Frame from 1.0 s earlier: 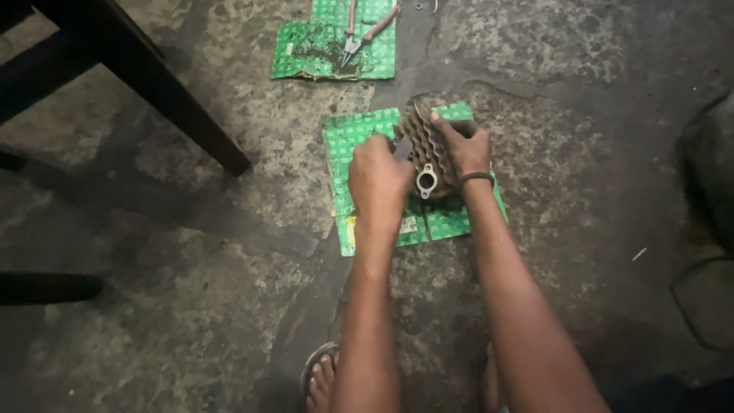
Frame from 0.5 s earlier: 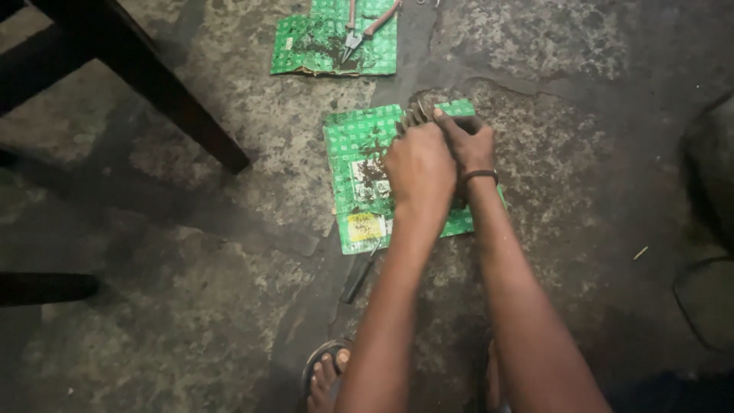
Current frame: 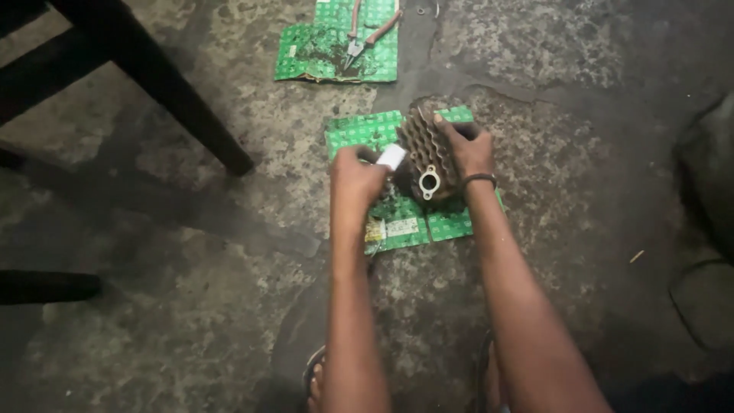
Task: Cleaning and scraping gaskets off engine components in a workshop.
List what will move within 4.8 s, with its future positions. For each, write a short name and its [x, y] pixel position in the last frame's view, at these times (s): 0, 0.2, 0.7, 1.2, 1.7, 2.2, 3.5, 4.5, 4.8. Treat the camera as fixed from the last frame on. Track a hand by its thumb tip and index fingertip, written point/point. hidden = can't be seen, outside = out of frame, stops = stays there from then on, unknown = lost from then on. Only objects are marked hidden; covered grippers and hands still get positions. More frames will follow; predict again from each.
flat metal scraper blade: [391, 158] [419, 149] [428, 162] [437, 174] hidden hidden hidden hidden [419, 153]
left hand: [390, 170]/[385, 163] [418, 160]/[410, 151] [453, 184]/[442, 174] [438, 170]/[427, 170] [444, 173]/[439, 184] [445, 154]/[440, 147] [432, 158]/[429, 147] [451, 152]/[445, 150] [425, 143]/[399, 140]
right hand: [438, 120]/[446, 127] [440, 119]/[447, 127] [443, 118]/[450, 123] [445, 119]/[451, 126] [442, 123]/[447, 128] [443, 126]/[448, 131] [442, 176]/[445, 134] [449, 174]/[450, 141] [454, 170]/[448, 138]

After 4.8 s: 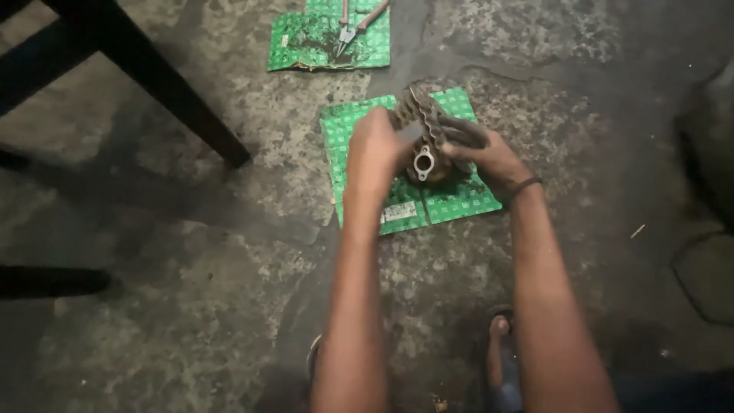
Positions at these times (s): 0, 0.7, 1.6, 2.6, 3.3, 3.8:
flat metal scraper blade: [409, 134] hidden hidden hidden [416, 120] hidden
left hand: [415, 124]/[389, 123] [413, 128]/[404, 121] [438, 123]/[426, 134] [439, 115]/[433, 125] [406, 130]/[406, 110] [424, 153]/[422, 143]
right hand: [444, 149]/[438, 119] [441, 111]/[436, 109] [428, 116]/[435, 111] [438, 111]/[442, 108] [470, 104]/[449, 113] [456, 99]/[447, 111]

